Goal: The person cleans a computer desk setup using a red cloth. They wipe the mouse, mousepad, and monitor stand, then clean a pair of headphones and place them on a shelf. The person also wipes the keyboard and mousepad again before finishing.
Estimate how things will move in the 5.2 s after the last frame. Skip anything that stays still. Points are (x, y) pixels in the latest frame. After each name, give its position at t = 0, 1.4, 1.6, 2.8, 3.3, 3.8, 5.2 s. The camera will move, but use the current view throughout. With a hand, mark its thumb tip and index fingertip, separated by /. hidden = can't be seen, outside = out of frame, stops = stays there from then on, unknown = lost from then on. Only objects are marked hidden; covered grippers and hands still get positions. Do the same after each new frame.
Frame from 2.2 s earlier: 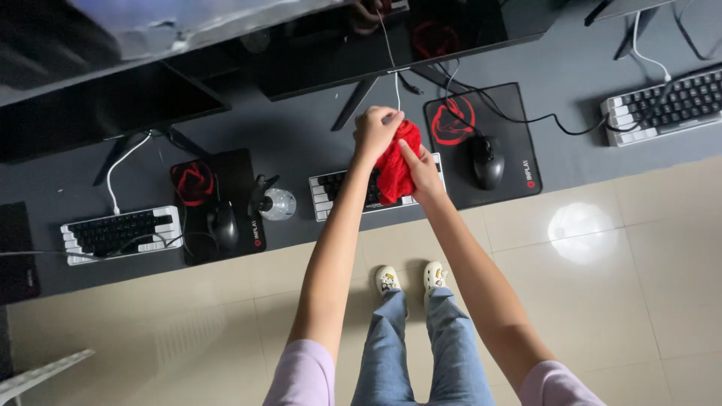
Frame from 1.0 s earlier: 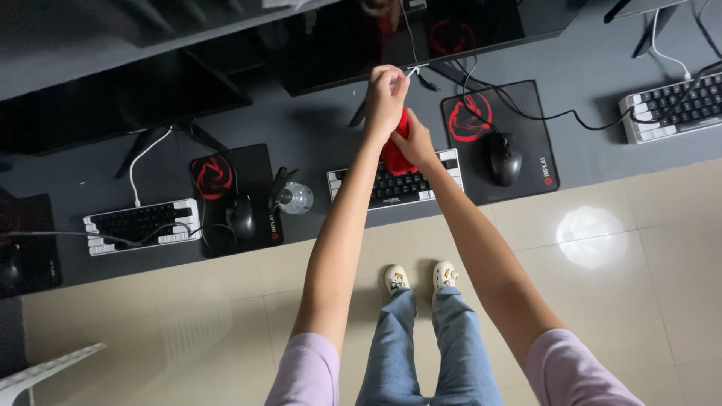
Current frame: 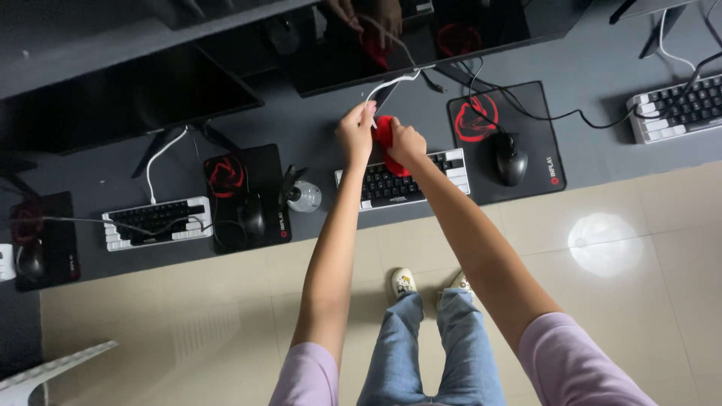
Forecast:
red cloth: (389, 144) (485, 243) (448, 242) (453, 260) (453, 290) (434, 277) (399, 232)
black computer mouse: (511, 159) (487, 263) (471, 299) (462, 342) (441, 329) (459, 382) (403, 357)
white keyboard cable: (378, 88) (323, 204) stops
left hand: (369, 105)/(371, 102) (460, 235)/(430, 214) (416, 255)/(431, 239) (419, 269)/(420, 248) (407, 261)/(405, 246) (450, 310)/(435, 288) (401, 242)/(396, 239)
right hand: (389, 150)/(393, 120) (491, 254)/(481, 240) (449, 251)/(450, 231) (447, 263)/(443, 245) (441, 294)/(442, 279) (436, 282)/(423, 255) (403, 236)/(396, 223)

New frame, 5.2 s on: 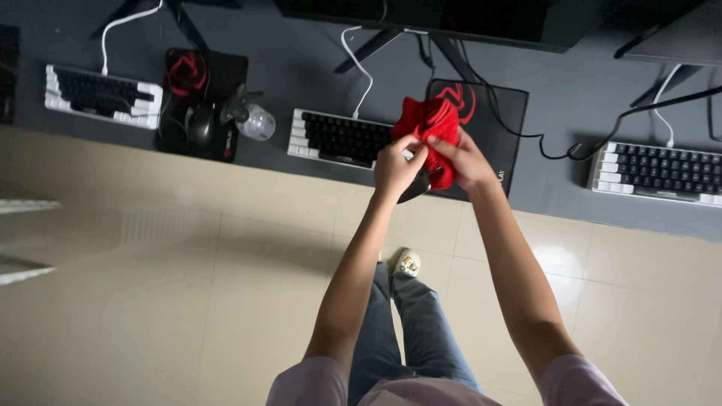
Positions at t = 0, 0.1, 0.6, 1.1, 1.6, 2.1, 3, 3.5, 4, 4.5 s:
red cloth: (430, 133) (427, 132) (426, 124) (439, 74) (437, 116) (484, 208) (483, 213) (486, 210) (502, 127) (436, 112)
black computer mouse: (413, 186) (413, 188) (412, 192) (417, 198) (410, 199) (455, 180) (455, 156) stops
black headphone cable: (564, 155) (564, 155) (564, 155) (564, 155) (564, 155) (564, 155) (562, 127) (547, 151) (468, 171) (443, 203)
left hand: (427, 145)/(422, 142) (425, 151)/(419, 148) (423, 151)/(421, 150) (432, 159)/(432, 165) (408, 151)/(408, 147) (462, 144)/(452, 159) (489, 103)/(490, 87) (499, 125)/(498, 108) (436, 178)/(439, 158) (450, 192)/(454, 182)
right hand: (433, 137)/(430, 124) (428, 140)/(428, 123) (443, 102)/(431, 100) (449, 53)/(446, 52) (446, 98)/(442, 95) (498, 198)/(491, 191) (504, 205)/(493, 198) (507, 202)/(495, 194) (517, 128)/(531, 109) (439, 95)/(440, 87)

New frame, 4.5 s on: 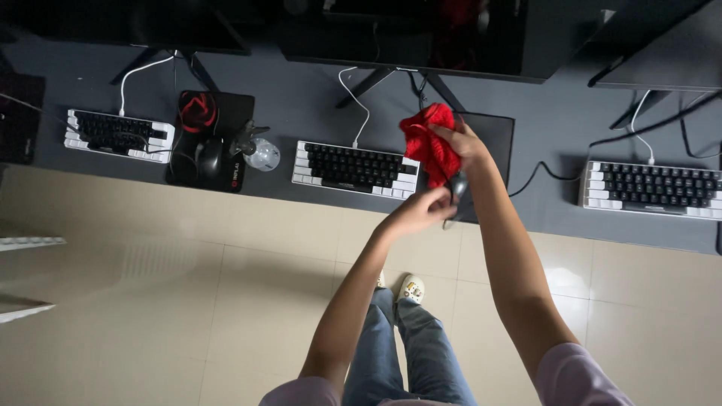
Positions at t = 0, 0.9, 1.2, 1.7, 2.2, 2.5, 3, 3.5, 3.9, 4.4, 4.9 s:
red cloth: (431, 141) (428, 109) (438, 136) (455, 234) (494, 301) (498, 293) (492, 324) (488, 251) (538, 238) (587, 257) (553, 302)
black headphone cable: (451, 214) (444, 223) (458, 226) (588, 319) outside outside outside outside outside outside outside
left hand: (452, 215)/(454, 205) (450, 184)/(446, 190) (436, 182)/(440, 181) (441, 181)/(444, 176) (429, 174)/(440, 177) (475, 261)/(482, 260) (464, 218)/(462, 215) (459, 245)/(455, 239) (433, 247)/(426, 243) (425, 229)/(420, 224) (499, 280)/(498, 259)
right hand: (433, 124)/(433, 118) (430, 87)/(434, 83) (444, 116)/(442, 114) (453, 222)/(452, 209) (487, 308)/(503, 272) (492, 314)/(512, 290) (539, 329)/(514, 298) (497, 250)/(499, 230) (551, 234)/(556, 217) (598, 258)/(617, 234) (540, 307)/(580, 273)

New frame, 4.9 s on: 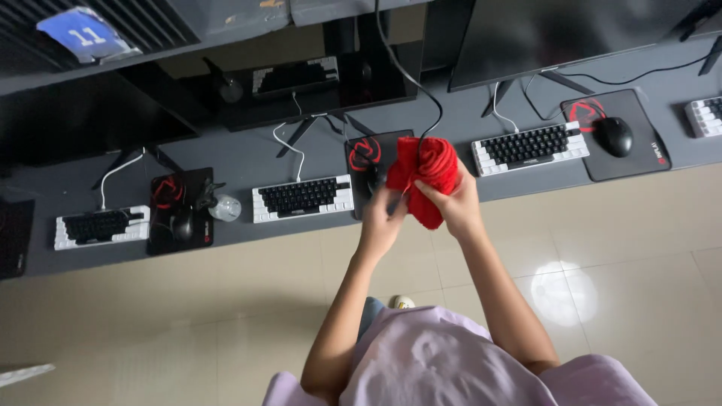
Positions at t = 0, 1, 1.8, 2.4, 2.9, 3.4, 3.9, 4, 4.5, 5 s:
red cloth: (424, 177) (418, 146) (412, 65) outside (404, 14) (413, 46) (448, 101) (449, 104) (354, 147) (363, 150)
black over-ear headphones: hidden hidden outside outside outside outside (355, 53) (348, 79) (315, 91) (351, 100)
black headphone cable: (434, 111) (379, 79) (396, 149) (391, 95) (388, 123) (439, 181) (442, 198) (439, 210) (421, 233) (409, 248)
left hand: (402, 197)/(392, 177) (403, 186)/(396, 167) (392, 181)/(394, 182) (394, 122)/(383, 136) (357, 79)/(363, 80) outside (371, 74)/(371, 25) (354, 98)/(363, 43) (346, 122)/(367, 101) (358, 156)/(375, 135)
right hand: (416, 182)/(430, 152) (417, 145)/(422, 119) (412, 60)/(420, 32) outside outside (404, 44)/(409, 19) (435, 109)/(436, 70) (441, 116)/(445, 71) (362, 198)/(337, 161) (376, 197)/(358, 151)

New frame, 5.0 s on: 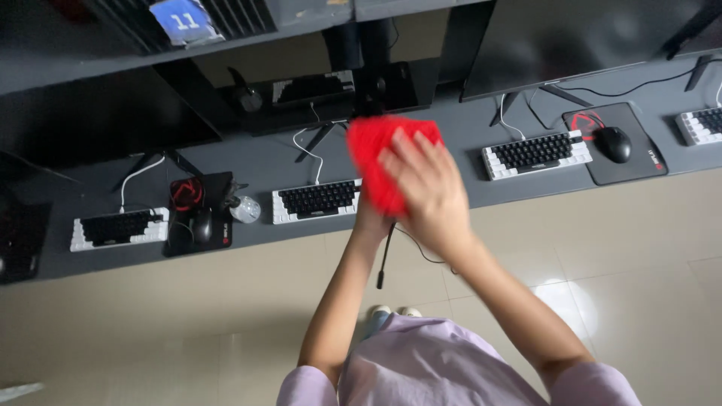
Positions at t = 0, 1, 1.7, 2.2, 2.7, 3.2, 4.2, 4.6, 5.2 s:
red cloth: (387, 156) (446, 170) (454, 193) (486, 209) (458, 196) (432, 219) (422, 236) (475, 213) (448, 234)
black over-ear headphones: (370, 111) (406, 230) (408, 223) (434, 186) (399, 182) (389, 191) (397, 181) (416, 208) (406, 201)
black headphone cable: (429, 256) (390, 290) (396, 296) (425, 277) (432, 284) (439, 290) hidden hidden (397, 279)
left hand: (376, 165)/(391, 145) (400, 252)/(411, 235) (385, 247)/(403, 238) (381, 210)/(370, 176) (415, 231)/(427, 214) (388, 202)/(428, 198) (404, 209)/(408, 194) (415, 222)/(407, 226) (414, 228)/(401, 228)
right hand: (399, 202)/(383, 156) (448, 172)/(444, 165) (470, 175)/(451, 172) (514, 184)/(493, 159) (473, 184)/(467, 177) (434, 236)/(443, 188) (434, 239)/(439, 211) (504, 220)/(482, 196) (485, 241)/(476, 204)

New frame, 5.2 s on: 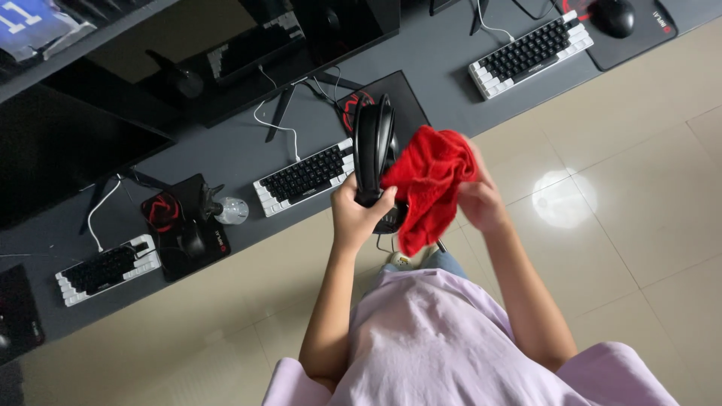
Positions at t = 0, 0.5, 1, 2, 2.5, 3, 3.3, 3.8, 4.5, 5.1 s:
red cloth: (429, 184) (429, 199) (414, 195) (402, 215) (423, 251) (420, 182) (400, 211) (391, 241) (405, 220) (427, 195)
black over-ear headphones: (376, 164) (385, 154) (376, 147) (394, 142) (457, 190) (470, 194) (432, 152) (446, 199) (456, 186) (417, 135)
black headphone cable: (386, 246) (387, 238) (388, 230) hidden hidden hidden hidden hidden hidden (394, 229)
left hand: (392, 190)/(378, 191) (397, 193)/(379, 194) (388, 184)/(378, 173) (365, 198)/(366, 163) (428, 227)/(422, 216) (436, 214)/(413, 197) (381, 169)/(362, 139) (409, 189)/(402, 167) (409, 181)/(409, 159) (384, 138)/(394, 142)
right hand: (468, 184)/(452, 144) (447, 189)/(452, 179) (421, 227)/(417, 198) (396, 226)/(381, 214) (405, 212)/(396, 195) (411, 175)/(400, 166) (379, 243)/(389, 190) (405, 221)/(404, 211) (392, 240)/(395, 209) (401, 191)/(416, 183)

